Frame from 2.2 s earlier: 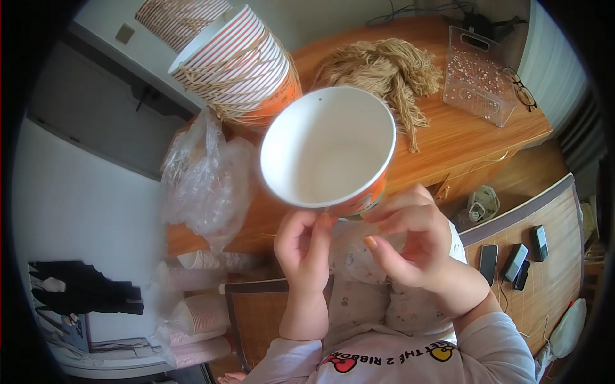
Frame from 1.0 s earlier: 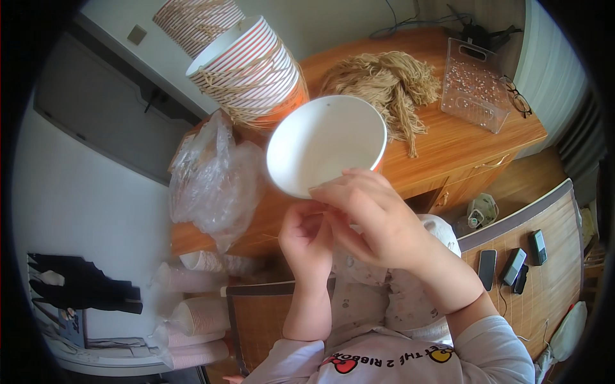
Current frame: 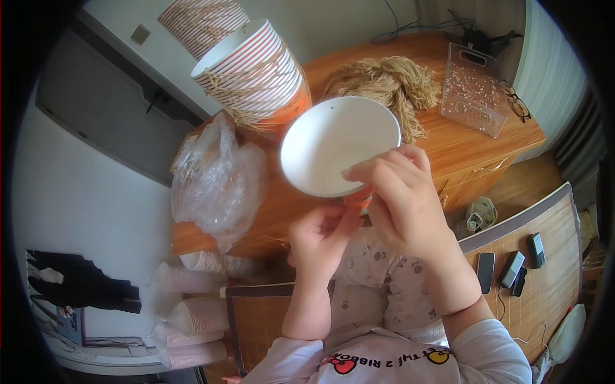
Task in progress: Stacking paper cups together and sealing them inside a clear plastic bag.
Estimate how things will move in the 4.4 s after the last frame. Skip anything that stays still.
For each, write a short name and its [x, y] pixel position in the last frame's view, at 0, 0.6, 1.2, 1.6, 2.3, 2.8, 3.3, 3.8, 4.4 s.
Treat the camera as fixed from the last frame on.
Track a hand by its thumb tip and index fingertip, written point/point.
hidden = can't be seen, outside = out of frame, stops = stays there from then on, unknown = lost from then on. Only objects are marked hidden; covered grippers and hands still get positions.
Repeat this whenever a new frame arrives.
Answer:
left hand: [351, 208]/[350, 208] [344, 200]/[342, 199] [315, 204]/[335, 206] [333, 213]/[339, 207] [338, 218]/[333, 208] [336, 219]/[331, 208] [328, 221]/[328, 215] [327, 224]/[325, 218] [322, 226]/[315, 217]
right hand: [376, 200]/[361, 179] [353, 211]/[347, 198] [360, 252]/[348, 244] [364, 239]/[362, 228] [362, 226]/[359, 216] [350, 219]/[342, 226] [349, 231]/[348, 222] [348, 233]/[347, 223] [339, 230]/[325, 220]

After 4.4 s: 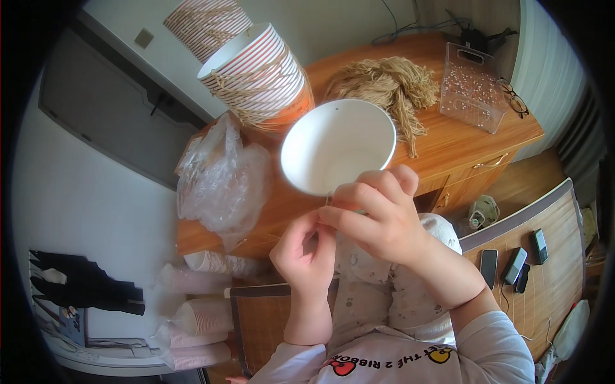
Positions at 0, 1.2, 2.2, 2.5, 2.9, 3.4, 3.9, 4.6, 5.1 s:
right hand: [343, 223]/[329, 213] [336, 220]/[331, 204] [342, 220]/[334, 209] [342, 222]/[337, 204] [344, 222]/[344, 207] [350, 227]/[357, 213] [347, 226]/[357, 211] [353, 226]/[361, 213] [349, 222]/[359, 205]

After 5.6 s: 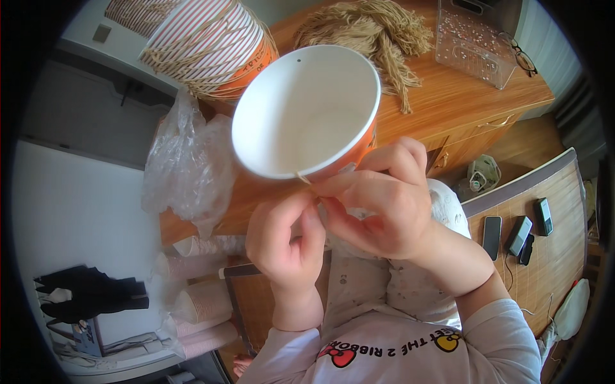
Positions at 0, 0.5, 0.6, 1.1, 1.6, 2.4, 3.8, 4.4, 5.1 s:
piece of tan twine: [307, 183] [305, 181] [305, 181] [302, 180] [308, 193] [312, 196] [315, 196] [309, 195] [312, 212]
left hand: [309, 203]/[304, 192] [305, 204]/[298, 196] [304, 204]/[300, 195] [305, 204]/[301, 197] [305, 204]/[299, 199] [294, 197]/[297, 189] [298, 184]/[310, 188] [320, 199]/[323, 194] [339, 178]/[246, 177]
right hand: [326, 208]/[339, 192] [328, 209]/[333, 192] [329, 207]/[335, 191] [333, 203]/[323, 191] [331, 202]/[335, 187] [329, 202]/[349, 182] [341, 205]/[363, 193] [345, 222]/[345, 216] [337, 259]/[337, 252]

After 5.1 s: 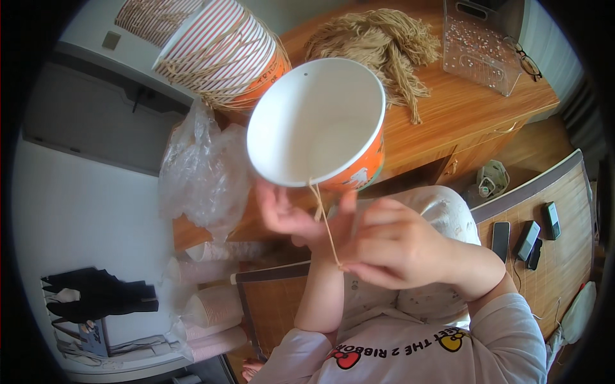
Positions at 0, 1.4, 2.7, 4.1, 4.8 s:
orange and white paper cup: [318, 126] [314, 201] [334, 151] stops
piece of tan twine: [326, 223] [327, 175] [350, 168] [405, 158] [404, 156]
left hand: [351, 190]/[261, 189] [248, 268]/[237, 260] [274, 254]/[295, 270] [372, 263]/[370, 256] [337, 237]/[340, 235]
right hand: [349, 267]/[350, 261] [395, 222]/[395, 207] [367, 228]/[371, 215] [386, 276]/[398, 233] [390, 257]/[393, 233]

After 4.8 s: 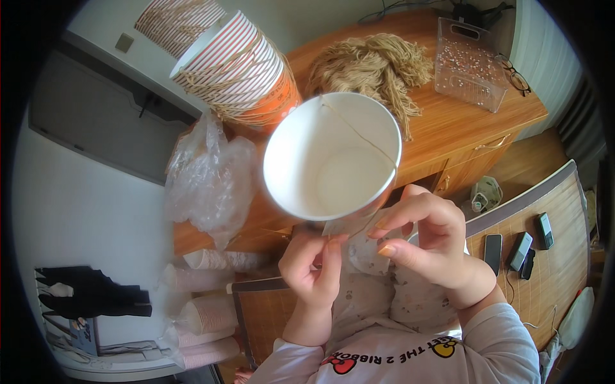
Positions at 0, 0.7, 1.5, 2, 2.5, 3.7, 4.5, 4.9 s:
orange and white paper cup: [332, 157] [332, 157] [331, 159] [333, 155] [333, 154] [329, 148] stops
piece of tan twine: [395, 168] [395, 166] [365, 143] [371, 141] [376, 143] [371, 160] [375, 144] [372, 144]
left hand: [334, 238]/[337, 238] [340, 231]/[341, 229] [341, 224]/[334, 229] [311, 231]/[325, 220] [329, 228]/[332, 220] [320, 216]/[320, 209] [318, 218]/[322, 205] [323, 219]/[322, 202]
right hand: [380, 252]/[383, 230] [376, 251]/[382, 231] [334, 238]/[332, 220] [346, 243]/[337, 233] [356, 247]/[340, 236] [354, 241]/[361, 235] [354, 226]/[347, 213] [350, 229]/[346, 219]

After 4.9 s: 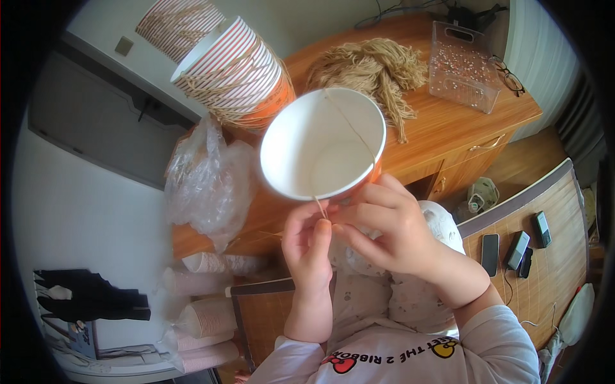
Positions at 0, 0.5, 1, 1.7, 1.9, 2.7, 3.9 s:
left hand: [320, 220]/[319, 204] [322, 223]/[318, 215] [316, 228]/[312, 223] [324, 230]/[314, 224] [326, 233]/[317, 227] [325, 230]/[317, 226] [321, 224]/[315, 220]
right hand: [347, 229]/[342, 219] [345, 226]/[347, 218] [338, 237]/[335, 223] [335, 246]/[330, 233] [336, 244]/[332, 233] [340, 235]/[345, 227] [339, 226]/[346, 213]

